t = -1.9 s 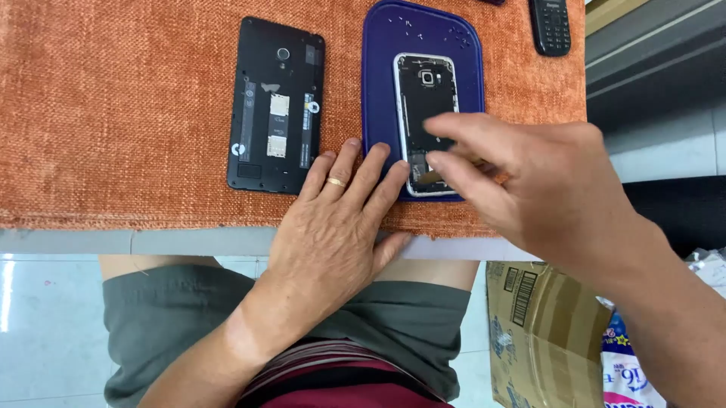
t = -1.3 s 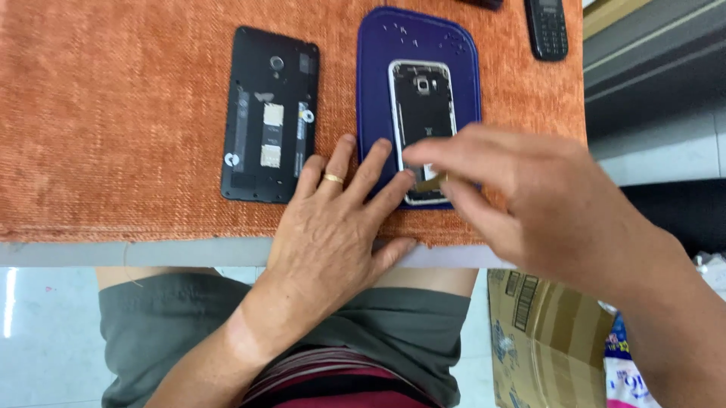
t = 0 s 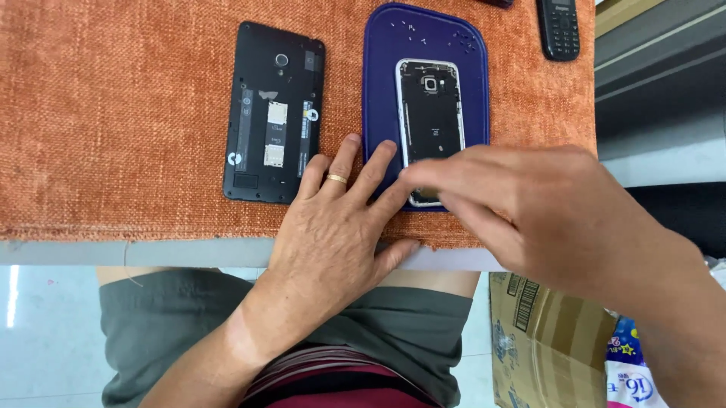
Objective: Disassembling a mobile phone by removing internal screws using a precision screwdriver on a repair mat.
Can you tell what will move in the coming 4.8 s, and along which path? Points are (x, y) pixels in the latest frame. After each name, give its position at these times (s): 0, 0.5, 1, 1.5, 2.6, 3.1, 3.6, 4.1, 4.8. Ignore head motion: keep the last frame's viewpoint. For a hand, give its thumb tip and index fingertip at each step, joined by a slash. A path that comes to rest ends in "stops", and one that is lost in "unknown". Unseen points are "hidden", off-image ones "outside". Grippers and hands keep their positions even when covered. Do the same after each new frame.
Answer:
gold precision screwdriver: (431, 194) (435, 192) (431, 193) hidden (472, 165) (445, 184) (446, 184) (472, 184) (436, 186)
right hand: (445, 200)/(404, 183) (452, 191)/(418, 168) (437, 176)/(432, 161) (453, 211)/(401, 182) (445, 190)/(449, 105) (470, 173)/(429, 137) (455, 162)/(441, 130) (482, 191)/(483, 183) (453, 195)/(421, 143)

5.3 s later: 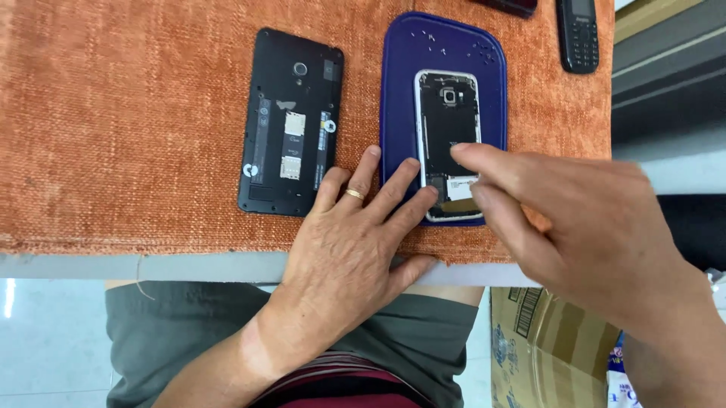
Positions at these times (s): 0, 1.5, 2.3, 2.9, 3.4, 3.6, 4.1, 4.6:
right hand: (478, 193)/(458, 155) (474, 200)/(441, 169) (481, 202)/(439, 158) (479, 192)/(458, 157) (477, 216)/(429, 161) (468, 194)/(456, 155) (485, 216)/(430, 171) (471, 188)/(460, 153)

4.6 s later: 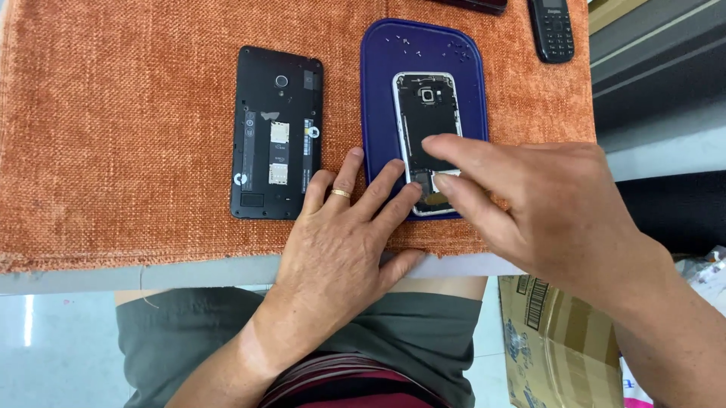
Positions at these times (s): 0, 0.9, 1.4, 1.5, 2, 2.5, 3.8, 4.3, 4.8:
gold precision screwdriver: (438, 198) (443, 198) (434, 200) (441, 199) (448, 199) (457, 194) (444, 200) (445, 196) (439, 201)
right hand: (447, 179)/(433, 147) (455, 197)/(421, 152) (438, 185)/(432, 160) (445, 177)/(434, 150) (452, 181)/(446, 154) (455, 180)/(454, 145) (462, 207)/(414, 165) (449, 186)/(434, 149) (454, 210)/(415, 168)

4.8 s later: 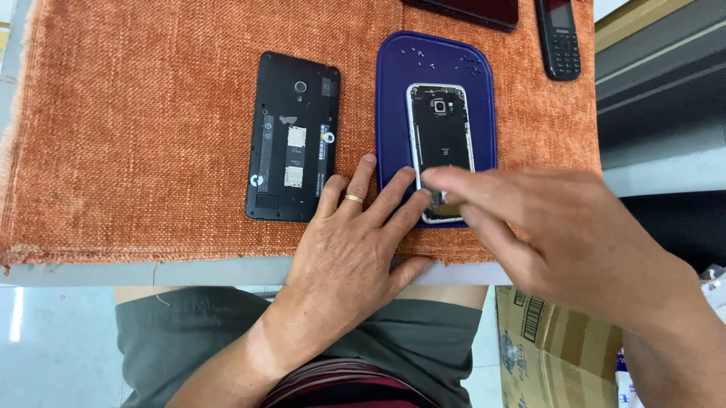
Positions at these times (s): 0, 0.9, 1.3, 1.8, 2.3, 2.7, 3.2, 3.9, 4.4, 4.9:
right hand: (465, 219)/(428, 177) (462, 209)/(428, 177) (464, 196)/(439, 166) (469, 203)/(437, 169) (473, 215)/(433, 171) (470, 218)/(425, 179) (466, 192)/(446, 163) (459, 188)/(442, 161) (461, 199)/(438, 174) (466, 200)/(433, 164)

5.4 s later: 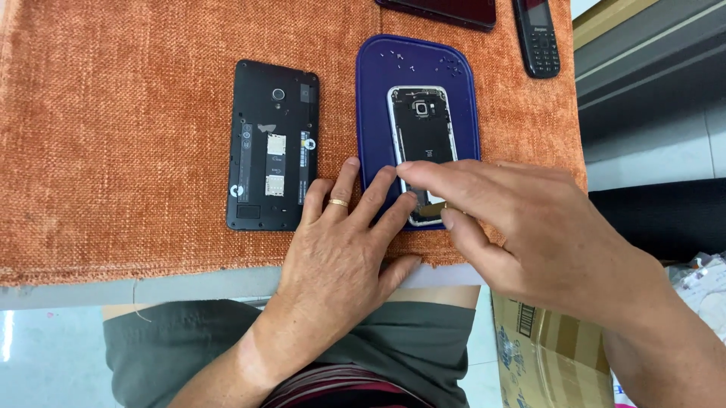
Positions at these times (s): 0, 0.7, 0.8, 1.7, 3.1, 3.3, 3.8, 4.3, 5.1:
gold precision screwdriver: (433, 210) (446, 204) (498, 176) (487, 65) (478, 60) (477, 58) (485, 61) (529, 186) (532, 213)
left hand: (417, 260)/(411, 195) (418, 260)/(414, 193) (422, 260)/(420, 197) (429, 254)/(421, 203) (404, 84)/(399, 55) (406, 77)/(402, 64) (395, 72)/(389, 67) (408, 66)/(408, 64) (430, 269)/(433, 229)
right hand: (449, 212)/(400, 174) (454, 219)/(426, 168) (486, 195)/(469, 145) (483, 58)/(508, 11) (487, 39)/(493, 12) (484, 38)/(490, 10) (495, 39)/(500, 10) (534, 169)/(547, 135) (535, 193)/(555, 169)

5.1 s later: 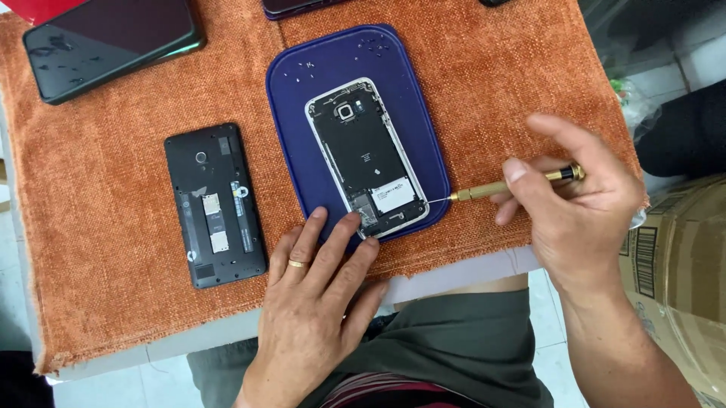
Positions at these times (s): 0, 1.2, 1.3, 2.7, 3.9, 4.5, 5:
left hand: (389, 284)/(375, 242) (398, 252)/(380, 230) (414, 235)/(393, 208) (415, 214)/(423, 191) (417, 219)/(425, 199) (417, 222)/(427, 202) (421, 225)/(433, 203)
right hand: (505, 160)/(524, 122) (512, 166)/(536, 119) (511, 163)/(531, 117) (518, 172)/(539, 118) (512, 184)/(544, 118) stops

